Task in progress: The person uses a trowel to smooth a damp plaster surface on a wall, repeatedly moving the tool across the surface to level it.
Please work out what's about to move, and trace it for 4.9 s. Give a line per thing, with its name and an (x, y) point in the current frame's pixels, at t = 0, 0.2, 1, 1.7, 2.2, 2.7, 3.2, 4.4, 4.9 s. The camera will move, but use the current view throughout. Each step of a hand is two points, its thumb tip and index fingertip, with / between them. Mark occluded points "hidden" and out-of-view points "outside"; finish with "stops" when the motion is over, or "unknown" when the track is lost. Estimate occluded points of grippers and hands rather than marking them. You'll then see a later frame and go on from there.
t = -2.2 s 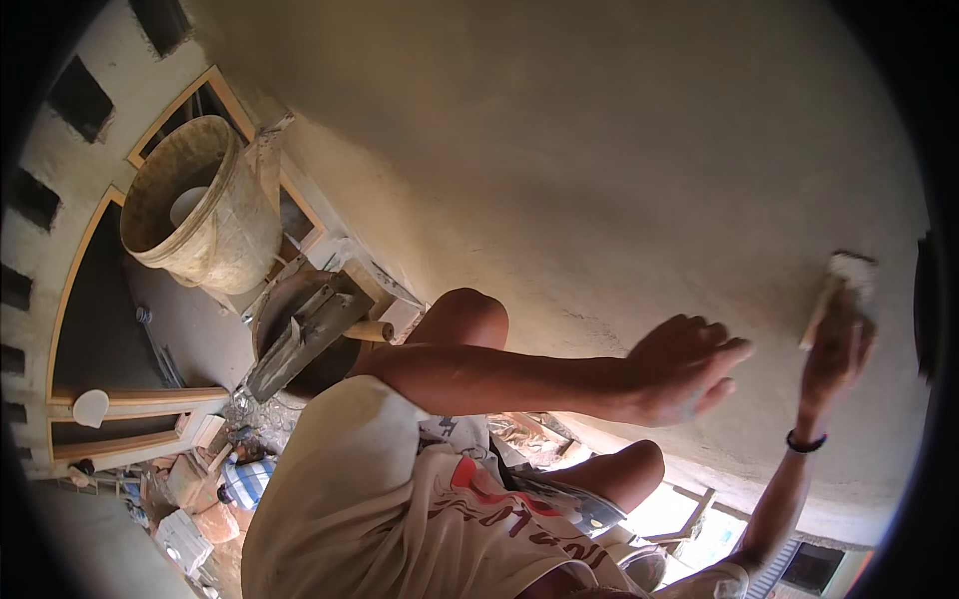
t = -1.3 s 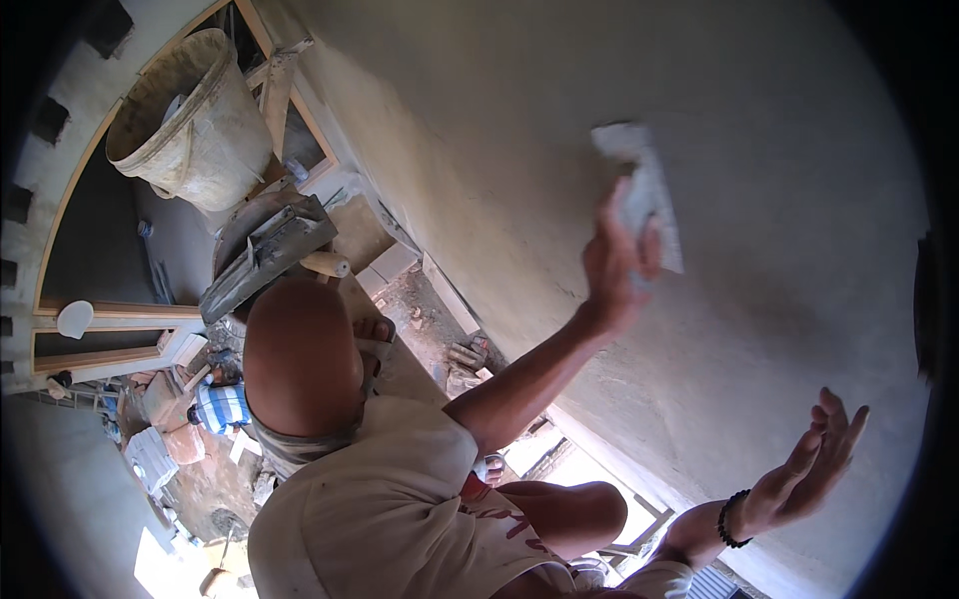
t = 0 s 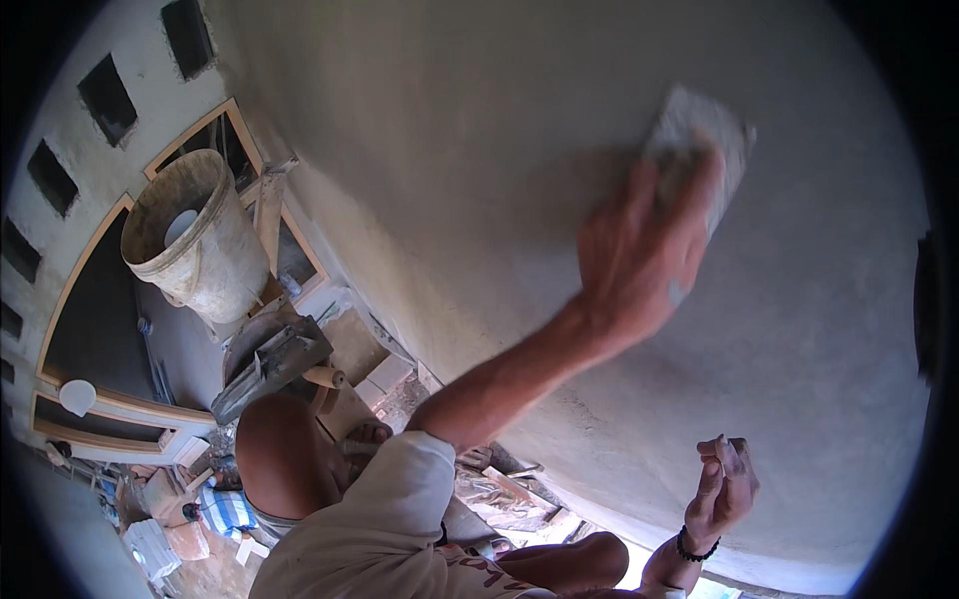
small rectangular plastering trowel: (692, 172) (520, 212) (528, 55) (670, 160) (556, 148) (538, 102) (517, 66) (393, 96) (372, 25)
left hand: (697, 216)/(699, 162) (525, 211)/(503, 178) (537, 58)/(522, 16) (661, 191)/(696, 157) (572, 167)/(579, 128) (551, 115)/(554, 71) (524, 74)/(525, 36) (386, 86)/(378, 70) (367, 19)/(361, 4)
right hand: (715, 460)/(717, 435) (718, 478)/(721, 455) (727, 491)/(734, 471) (720, 482)/(724, 463) (713, 469)/(712, 446) (703, 449)/(700, 425) (683, 431)/(679, 409) (578, 346)/(561, 322) (561, 330)/(540, 302)

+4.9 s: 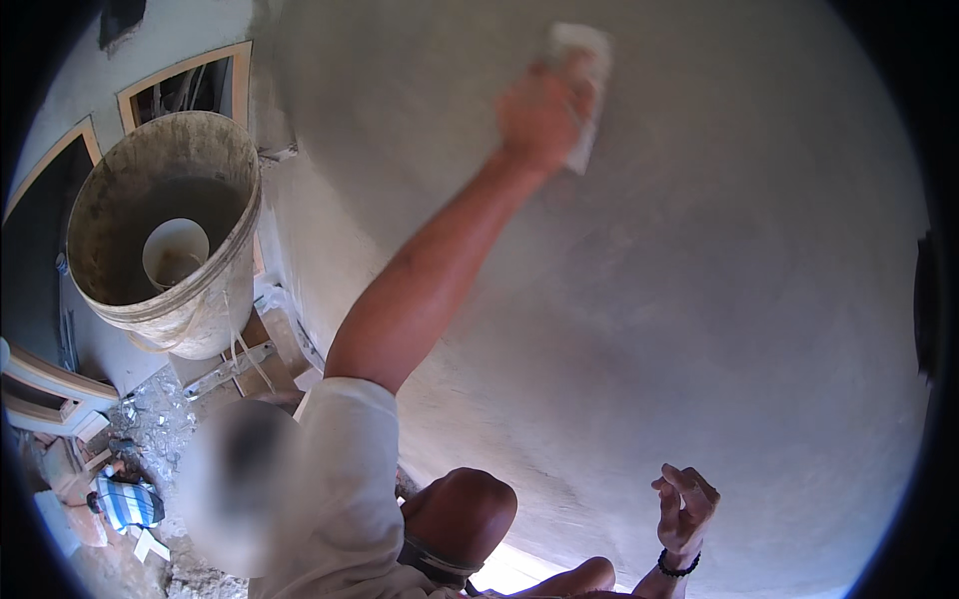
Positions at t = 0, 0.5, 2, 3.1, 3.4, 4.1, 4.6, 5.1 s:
small rectangular plastering trowel: (577, 96) (515, 76) (644, 69) outside (691, 7) (720, 31) (530, 163) (484, 147)
left hand: (580, 87)/(578, 61) (535, 64)/(529, 49) (654, 57)/(656, 32) outside outside (729, 10)/(720, 3) (541, 165)/(554, 142) (502, 135)/(498, 110)
right hand: (666, 480)/(667, 466) (672, 487)/(671, 472) (682, 498)/(682, 482) (685, 502)/(688, 489) (681, 490)/(682, 477) (679, 495)/(682, 479) (665, 496)/(665, 481) (665, 494)/(663, 482)

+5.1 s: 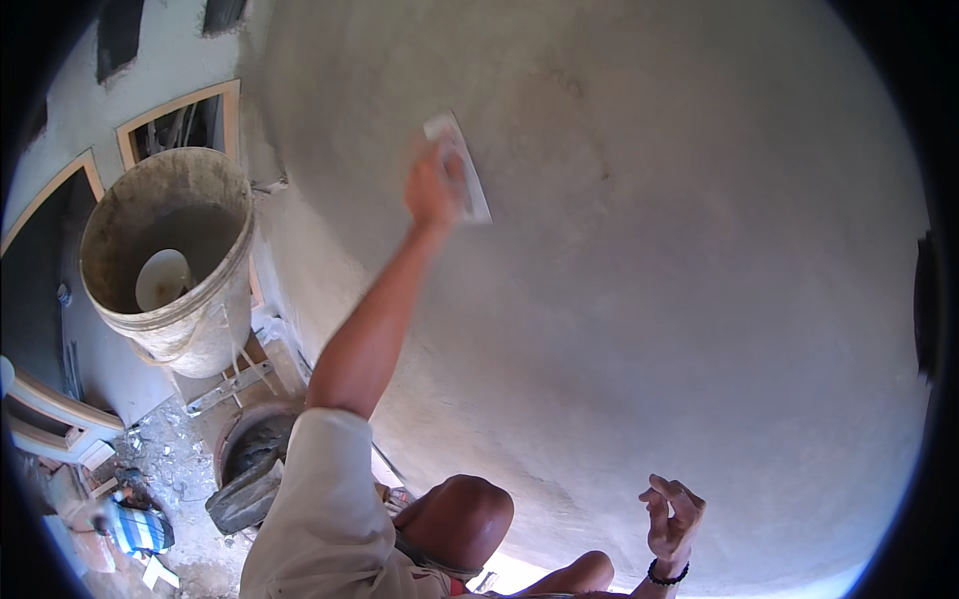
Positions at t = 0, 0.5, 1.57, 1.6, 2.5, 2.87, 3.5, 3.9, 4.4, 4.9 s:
small rectangular plastering trowel: (457, 168) (505, 165) (560, 73) (576, 91) (538, 105) (624, 229) (654, 80) (728, 135) (718, 146) (676, 67)
left hand: (472, 155)/(468, 133) (519, 143)/(522, 119) (572, 57)/(570, 34) (591, 71)/(591, 48) (551, 95)/(551, 70) (629, 252)/(660, 233) (668, 87)/(672, 59) (726, 145)/(727, 121) (716, 129)/(716, 102) (682, 43)/(670, 20)
right hand: (657, 490)/(652, 478) (644, 489)/(643, 475) (654, 492)/(654, 476) (657, 493)/(656, 478) (659, 503)/(660, 487) (640, 490)/(638, 475) (644, 492)/(642, 482) (654, 510)/(653, 498) (659, 517)/(656, 506) (651, 504)/(652, 491)

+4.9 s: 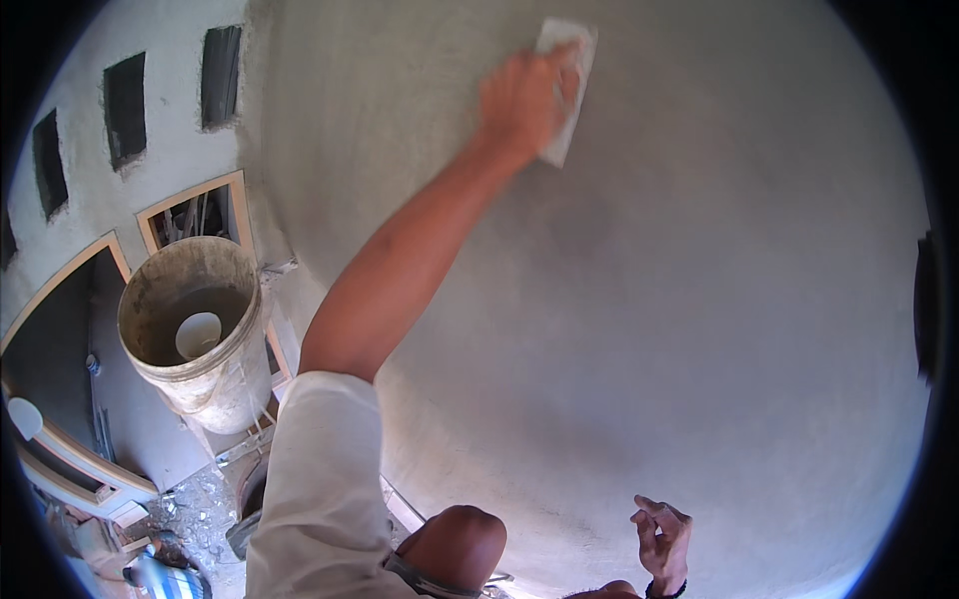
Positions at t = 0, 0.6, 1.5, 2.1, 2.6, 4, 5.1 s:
small rectangular plastering trowel: (559, 91) (505, 43) (493, 40) (526, 86) hidden (545, 11) (543, 51)
left hand: (553, 68)/(543, 50) (508, 18)/(498, 17) (499, 12)/(489, 5) (508, 56)/(504, 45) unknown
right hand: (642, 513)/(641, 501) (625, 503)/(621, 488) (620, 500)/(617, 486) (605, 504)/(602, 494) (619, 519)/(613, 520) (633, 529)/(625, 531) (630, 539)/(629, 525)

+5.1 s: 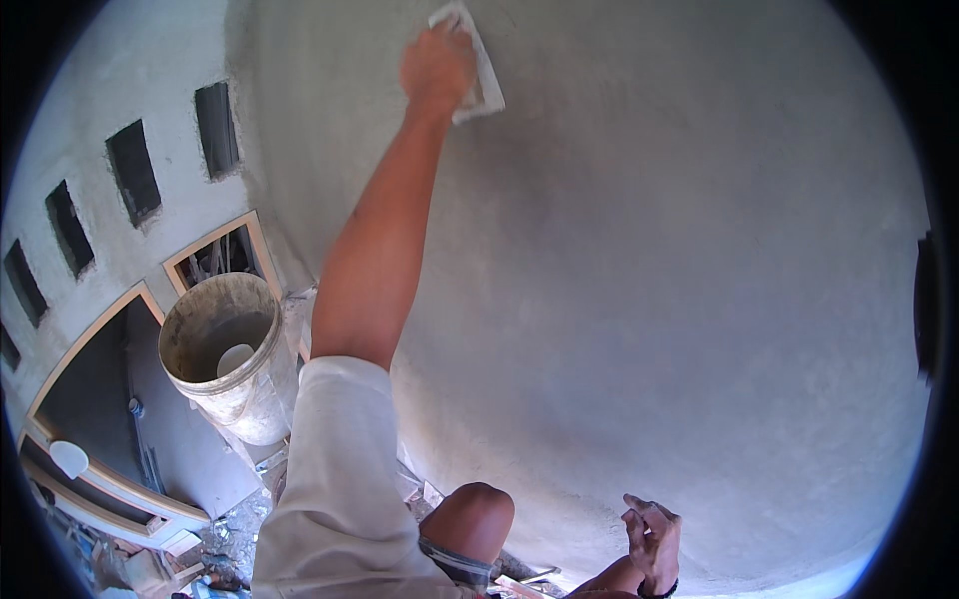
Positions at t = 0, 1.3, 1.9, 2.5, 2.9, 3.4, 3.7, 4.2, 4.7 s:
small rectangular plastering trowel: (468, 63) (478, 81) (523, 93) (587, 215) (451, 100) (465, 196) (541, 330) (509, 268) (460, 264)
left hand: (474, 35)/(462, 22) (492, 66)/(495, 42) (517, 73)/(521, 46) (605, 237)/(647, 208) (468, 83)/(466, 64) (466, 187)/(461, 162) (526, 317)/(522, 292) (501, 278)/(496, 251) (458, 262)/(450, 241)
right hand: (631, 515)/(628, 501) (578, 490)/(573, 475) (562, 490)/(556, 476) (551, 499)/(546, 485) (567, 506)/(564, 492) (589, 520)/(584, 506) (589, 525)/(584, 511) (577, 519)/(573, 506) (576, 514)/(566, 500)

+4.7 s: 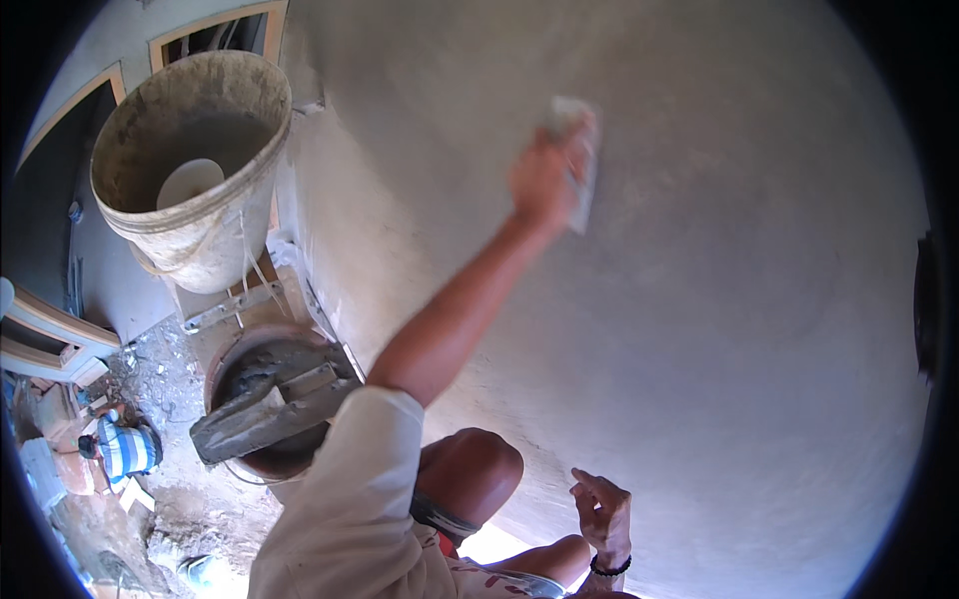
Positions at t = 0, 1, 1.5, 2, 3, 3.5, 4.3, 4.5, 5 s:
small rectangular plastering trowel: (572, 163) (528, 169) (621, 124) (640, 31) (574, 264) (524, 207) (508, 177) (490, 222) (531, 216)
left hand: (572, 160)/(575, 132) (531, 143)/(531, 116) (609, 101)/(615, 74) (634, 17)/(637, 1) (560, 249)/(560, 215) (521, 205)/(523, 175) (516, 175)/(511, 150) (495, 203)/(492, 171) (526, 186)/(526, 162)
right hand: (581, 490)/(577, 473) (575, 488)/(569, 469) (581, 492)/(577, 475) (578, 491)/(577, 474) (576, 513)/(572, 495) (577, 509)/(575, 493) (568, 503)/(565, 488) (559, 495)/(555, 479) (652, 478)/(648, 469)

